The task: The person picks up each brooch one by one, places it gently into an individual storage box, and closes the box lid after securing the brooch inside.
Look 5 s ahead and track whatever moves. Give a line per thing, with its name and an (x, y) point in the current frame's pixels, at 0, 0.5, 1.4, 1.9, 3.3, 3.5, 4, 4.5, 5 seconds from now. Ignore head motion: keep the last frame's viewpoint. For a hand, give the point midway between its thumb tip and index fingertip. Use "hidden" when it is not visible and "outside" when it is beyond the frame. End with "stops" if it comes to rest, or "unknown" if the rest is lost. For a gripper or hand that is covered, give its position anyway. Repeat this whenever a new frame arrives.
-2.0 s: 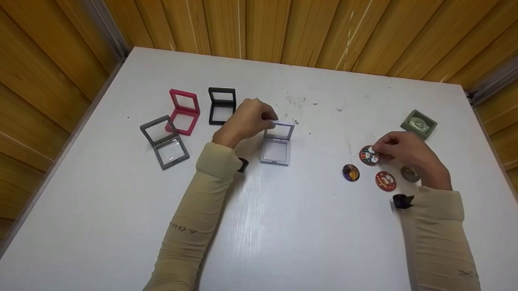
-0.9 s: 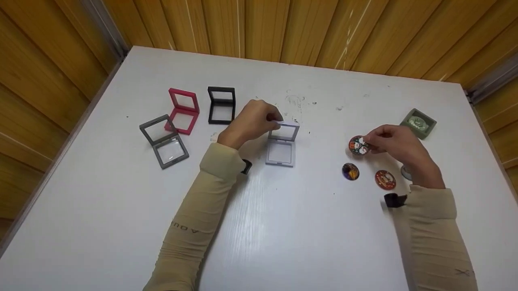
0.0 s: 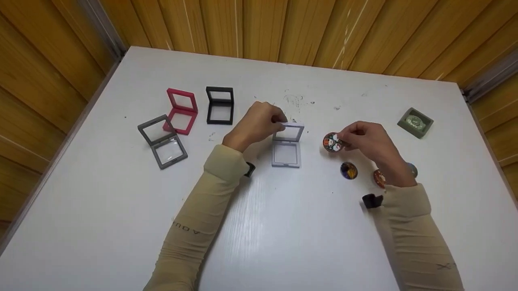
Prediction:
lavender hinged display box: (287, 146) (290, 146) (295, 145) (297, 146) stops
round brooch with white and orange figures: (333, 142) (321, 144) (308, 146) (304, 146) (299, 154) stops
left hand: (289, 128) (292, 128) (297, 128) (300, 127) (303, 129) stops
right hand: (344, 139) (333, 140) (320, 142) (317, 144) (311, 150) (310, 151) (310, 152) (313, 152) (317, 153)

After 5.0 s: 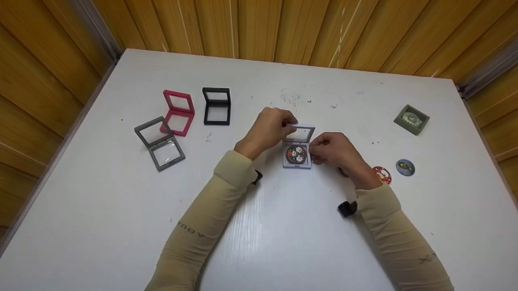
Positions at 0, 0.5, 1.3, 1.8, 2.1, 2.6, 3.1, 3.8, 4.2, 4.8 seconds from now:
left hand: (300, 129) (300, 129) (301, 130) (301, 130) (301, 131) (299, 138) (298, 144) (297, 149) (296, 152) (295, 156)

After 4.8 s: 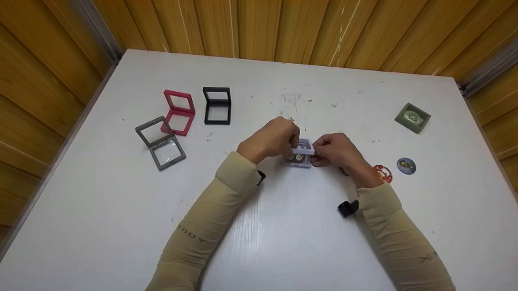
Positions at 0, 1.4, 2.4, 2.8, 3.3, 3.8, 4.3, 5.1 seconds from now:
left hand: (295, 155) (291, 147) stops

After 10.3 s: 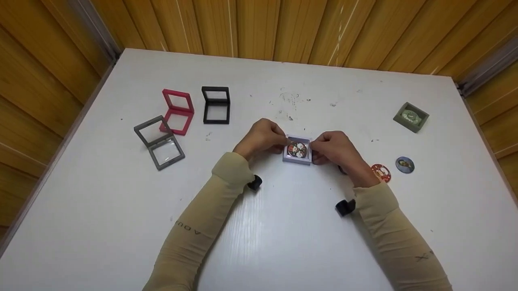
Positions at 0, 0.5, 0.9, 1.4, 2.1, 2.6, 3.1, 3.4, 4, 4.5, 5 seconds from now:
lavender hinged display box: (298, 150) (301, 150) (304, 147) (308, 143) (315, 137) (321, 132) (326, 128) (328, 125) (339, 119) (344, 114) (350, 111)
round brooch with white and orange figures: (297, 150) (301, 150) (303, 147) (307, 143) (315, 137) (321, 132) (326, 128) (328, 125) (338, 119) (344, 114) (350, 111)
left hand: (292, 145) (294, 144) (286, 129) (272, 106) (259, 87) (241, 76) (221, 67) (212, 69) (207, 78) (205, 82) (206, 85)
right hand: (317, 150) (320, 150) (323, 148) (327, 144) (333, 138) (339, 133) (345, 130) (347, 127) (359, 120) (364, 117) (371, 113)

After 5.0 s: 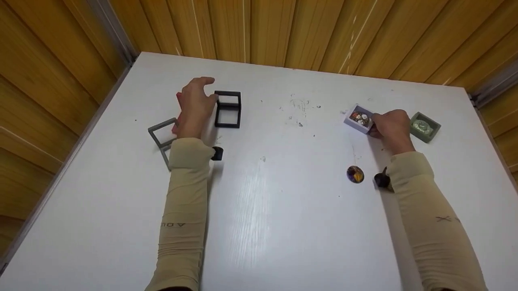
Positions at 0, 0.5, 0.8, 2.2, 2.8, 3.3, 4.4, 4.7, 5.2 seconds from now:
lavender hinged display box: (360, 119) (367, 117) (371, 116) stops
round brooch with white and orange figures: (360, 119) (367, 117) (371, 116) stops
black hinged display box: (227, 109) (227, 109) (227, 109) (227, 109) (228, 109) (229, 110) (234, 111) (235, 111) (239, 112)
left hand: (219, 89) (219, 90) (220, 92) (225, 94) (224, 94) (226, 97) (230, 99) (231, 99) (235, 100)
right hand: (381, 121) (388, 118) (394, 118) (397, 121) (397, 120) (383, 125) (369, 144) (367, 150) (362, 162)

